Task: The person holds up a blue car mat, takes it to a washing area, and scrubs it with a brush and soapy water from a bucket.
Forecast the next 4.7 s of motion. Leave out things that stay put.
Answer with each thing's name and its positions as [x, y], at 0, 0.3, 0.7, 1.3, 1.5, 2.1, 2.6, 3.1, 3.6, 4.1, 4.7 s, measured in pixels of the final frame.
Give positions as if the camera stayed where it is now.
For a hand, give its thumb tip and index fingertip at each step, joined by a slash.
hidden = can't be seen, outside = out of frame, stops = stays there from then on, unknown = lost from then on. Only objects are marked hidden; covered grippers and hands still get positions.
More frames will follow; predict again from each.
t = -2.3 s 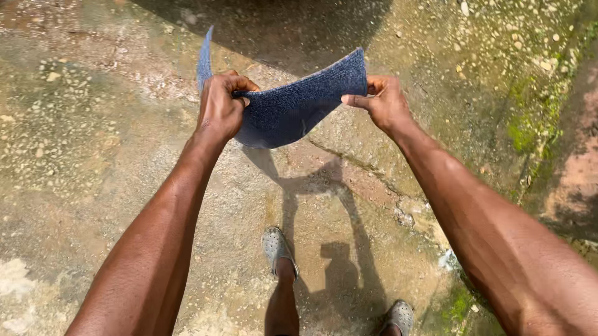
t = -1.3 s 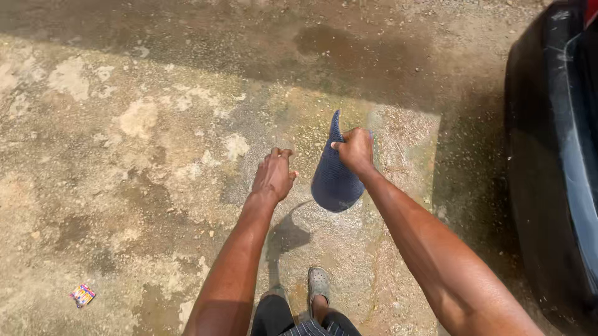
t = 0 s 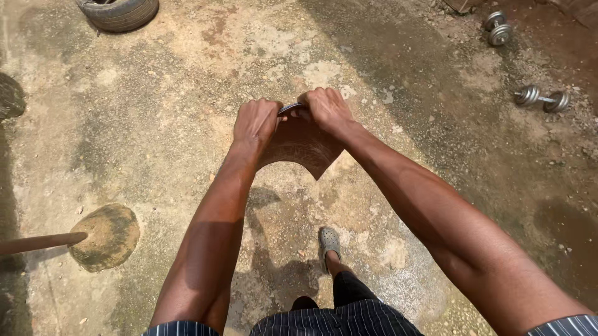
blue car mat with brown backing: [299, 142] [259, 84] [227, 31] outside outside outside outside outside outside outside outside
left hand: [275, 113]/[273, 116] [215, 86]/[207, 80] [180, 11]/[179, 16] outside outside outside outside outside outside outside outside
right hand: [298, 108]/[303, 109] [260, 58]/[279, 60] outside/[247, 3] outside outside outside outside outside outside outside outside

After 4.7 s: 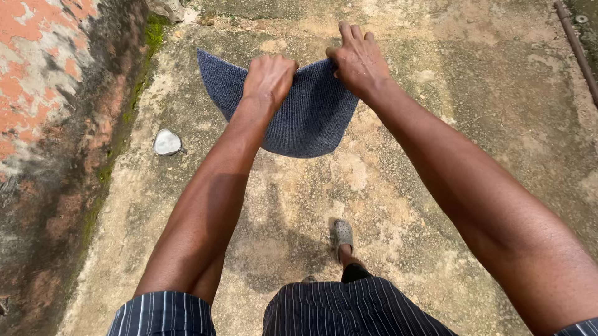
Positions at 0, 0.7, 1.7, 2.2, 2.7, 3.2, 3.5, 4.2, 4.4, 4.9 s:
blue car mat with brown backing: [294, 107] [259, 6] outside outside outside outside outside outside outside outside
left hand: [272, 67]/[272, 80] outside outside outside outside outside outside outside outside outside
right hand: [341, 69]/[338, 62] outside outside outside outside outside outside outside outside outside

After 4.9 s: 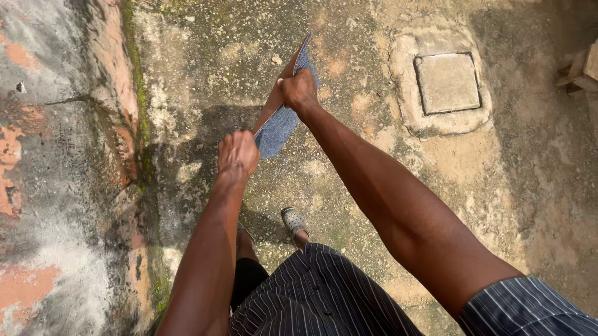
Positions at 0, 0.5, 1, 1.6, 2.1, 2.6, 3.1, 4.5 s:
blue car mat with brown backing: [282, 110] [244, 121] [64, 150] [275, 111] [252, 109] [62, 170] [241, 102] outside
left hand: [246, 147]/[247, 153] [203, 158]/[202, 163] [76, 224]/[78, 222] [240, 139]/[241, 146] [205, 154]/[208, 158] [67, 239]/[67, 233] [218, 168]/[220, 168] outside
right hand: [282, 81]/[289, 82] [208, 87]/[222, 83] [61, 147]/[83, 152] [284, 71]/[281, 76] [217, 74]/[221, 79] [61, 162]/[74, 158] [248, 95]/[250, 104] [591, 166]/outside

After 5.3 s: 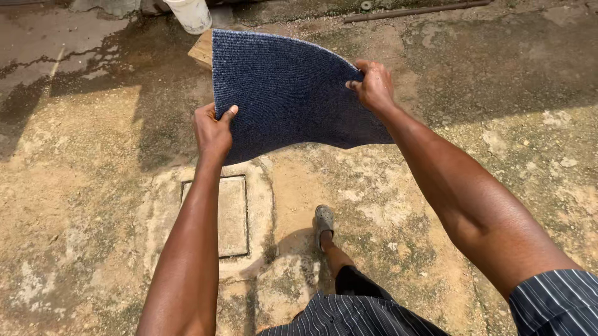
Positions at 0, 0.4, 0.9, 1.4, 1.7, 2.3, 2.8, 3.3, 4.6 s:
blue car mat with brown backing: [290, 97] [269, 16] outside outside outside outside outside outside outside
left hand: [237, 109]/[234, 108] [209, 23]/[205, 31] outside outside outside outside outside outside outside/[154, 1]
right hand: [348, 84]/[352, 68] [307, 2]/outside outside outside outside outside outside outside outside

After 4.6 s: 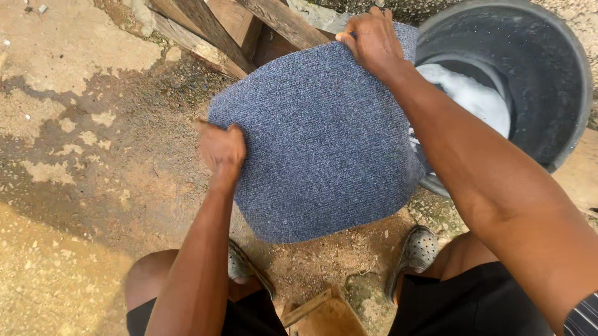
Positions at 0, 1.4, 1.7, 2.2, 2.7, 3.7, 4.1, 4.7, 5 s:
blue car mat with brown backing: [316, 142] [334, 140] [334, 140] [334, 140] [323, 154] [316, 149] [319, 151] [311, 150] [317, 152]
black scrub brush: hidden hidden hidden [460, 117] [360, 105] [335, 167] [354, 82] [322, 160] [335, 115]
left hand: [235, 131]/[214, 131] [443, 149]/[457, 123] [434, 152]/[447, 128] [365, 153]/[378, 115] [298, 169]/[289, 103] [293, 175]/[275, 110] [294, 176]/[275, 108] [292, 177]/[273, 106] [293, 180]/[271, 108]
right hand: [338, 39]/[348, 34] [418, 150]/[424, 127] [425, 144]/[439, 126] [467, 101]/[461, 94] [359, 113]/[350, 89] [340, 164]/[335, 156] [351, 85]/[360, 80] [321, 165]/[326, 155] [335, 124]/[335, 110]

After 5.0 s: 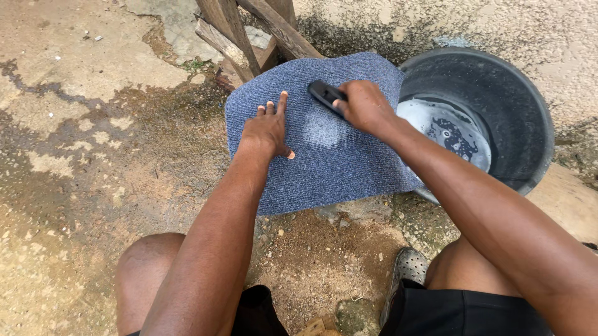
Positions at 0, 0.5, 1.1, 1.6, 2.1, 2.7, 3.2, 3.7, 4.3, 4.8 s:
black scrub brush: [336, 102] [347, 95] [351, 103] [351, 103] [328, 129] [358, 92] [323, 154] [345, 106] [275, 116] [158, 82]
left hand: [293, 161]/[282, 92] [291, 169]/[280, 96] [293, 166]/[287, 97] [277, 175]/[281, 94] [278, 173]/[285, 101] [280, 174]/[285, 101] [278, 173]/[287, 98] [280, 172]/[286, 98] [250, 142]/[224, 82] [136, 98]/[139, 95]
right hand: [336, 108]/[336, 99] [345, 95]/[352, 93] [350, 105]/[349, 95] [358, 101]/[356, 101] [334, 131]/[330, 127] [360, 96]/[362, 90] [321, 152]/[327, 147] [352, 108]/[352, 106] [281, 110]/[284, 116] [181, 85]/[166, 85]

